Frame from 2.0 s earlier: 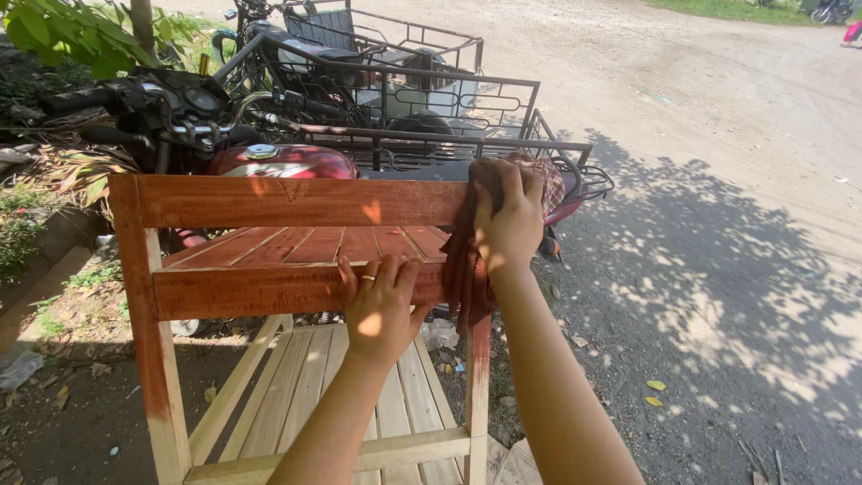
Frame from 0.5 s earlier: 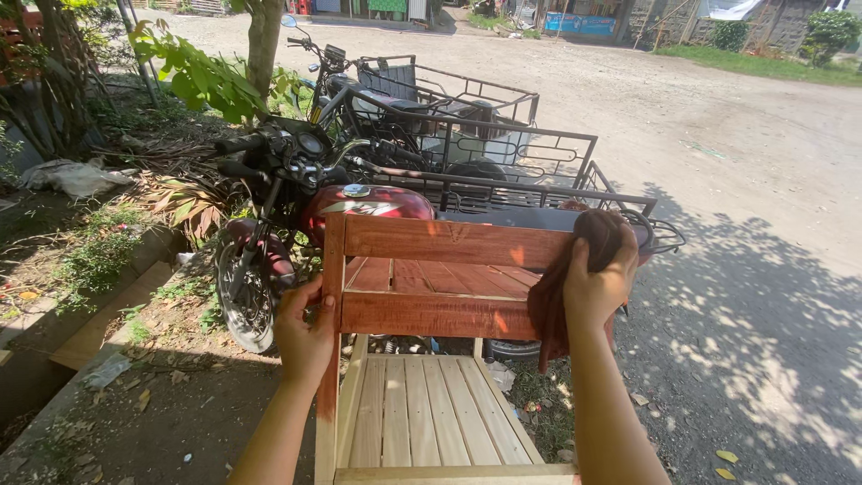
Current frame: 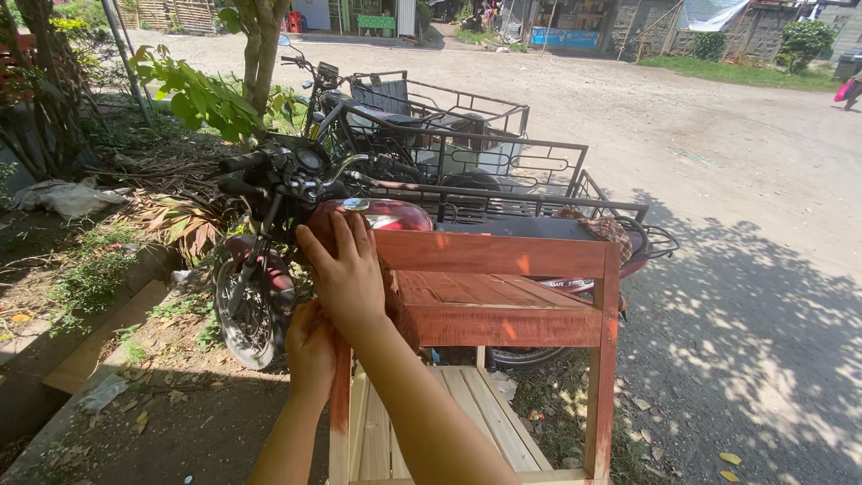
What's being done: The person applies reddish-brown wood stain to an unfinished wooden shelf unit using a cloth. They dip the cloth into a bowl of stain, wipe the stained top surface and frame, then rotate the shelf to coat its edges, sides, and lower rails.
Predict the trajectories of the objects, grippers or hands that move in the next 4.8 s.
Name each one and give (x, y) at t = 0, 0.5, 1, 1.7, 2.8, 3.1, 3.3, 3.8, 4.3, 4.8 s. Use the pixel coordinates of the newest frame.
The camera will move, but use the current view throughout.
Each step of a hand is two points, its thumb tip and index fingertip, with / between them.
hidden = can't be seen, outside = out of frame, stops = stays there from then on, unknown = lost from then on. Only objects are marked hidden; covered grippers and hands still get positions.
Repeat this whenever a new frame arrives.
brown stain-soaked cloth: (391, 294) (521, 285) (511, 293) (412, 292) (564, 319) (561, 344) (558, 348) (550, 356) (554, 375) (574, 354)
left hand: (328, 312)/(332, 295) (332, 316)/(323, 295) (336, 313)/(317, 290) (343, 312)/(329, 288) (439, 339)/(432, 309) (497, 348)/(486, 326) (563, 363)/(531, 326) (476, 318)/(473, 338) (579, 368)/(551, 331) (485, 366)/(492, 351)
right hand: (322, 258)/(312, 224) (537, 272)/(534, 237) (522, 256)/(545, 234) (416, 266)/(394, 238) (597, 284)/(611, 269) (605, 307)/(607, 302) (589, 310)/(598, 310) (621, 322)/(597, 305) (599, 344)/(580, 335) (583, 325)/(619, 312)

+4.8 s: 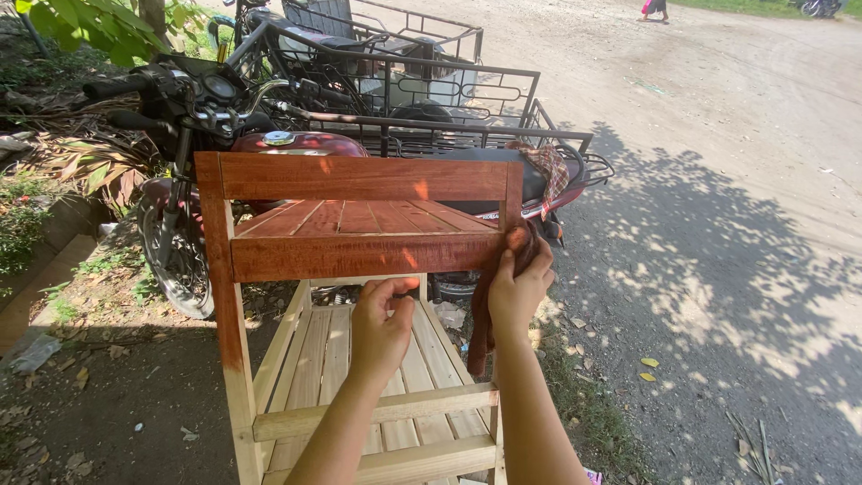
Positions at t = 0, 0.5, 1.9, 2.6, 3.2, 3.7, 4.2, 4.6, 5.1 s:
brown stain-soaked cloth: (501, 280) (329, 259) (285, 408) (275, 282) (292, 422) (296, 451) (316, 431) (298, 406) (315, 446)
left hand: (408, 296)/(416, 281) (200, 331)/(199, 313) (228, 316)/(232, 298) (229, 324)/(232, 307) (215, 414)/(215, 396) (229, 433)/(230, 411) (247, 429)/(249, 409) (241, 426)/(250, 406) (251, 422)/(256, 402)
right hand: (509, 252)/(543, 237) (313, 280)/(341, 241) (282, 440)/(273, 385) (269, 284)/(264, 230) (283, 448)/(276, 394) (289, 455)/(282, 403) (312, 453)/(302, 402) (290, 408)/(289, 369) (306, 457)/(310, 407)

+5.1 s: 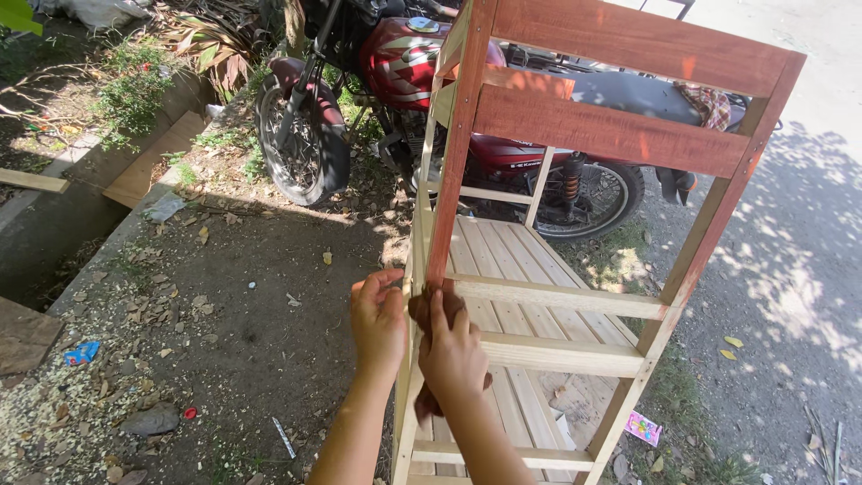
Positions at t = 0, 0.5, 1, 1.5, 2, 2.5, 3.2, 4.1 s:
brown stain-soaked cloth: (436, 326) (466, 288) (504, 309) (616, 328) (407, 298) (534, 321) (457, 299) (626, 353)
left hand: (394, 290)/(398, 275) (405, 287)/(408, 270) (443, 312)/(444, 294) (434, 317)/(429, 293) (375, 321)/(371, 299) (420, 316)/(416, 297) (391, 307)/(391, 288) (548, 295)/(551, 276)
right hand: (426, 334)/(437, 292) (450, 294)/(463, 255) (504, 313)/(498, 279) (607, 325)/(654, 304) (388, 321)/(403, 278) (522, 327)/(538, 295) (451, 316)/(452, 280) (647, 313)/(661, 286)

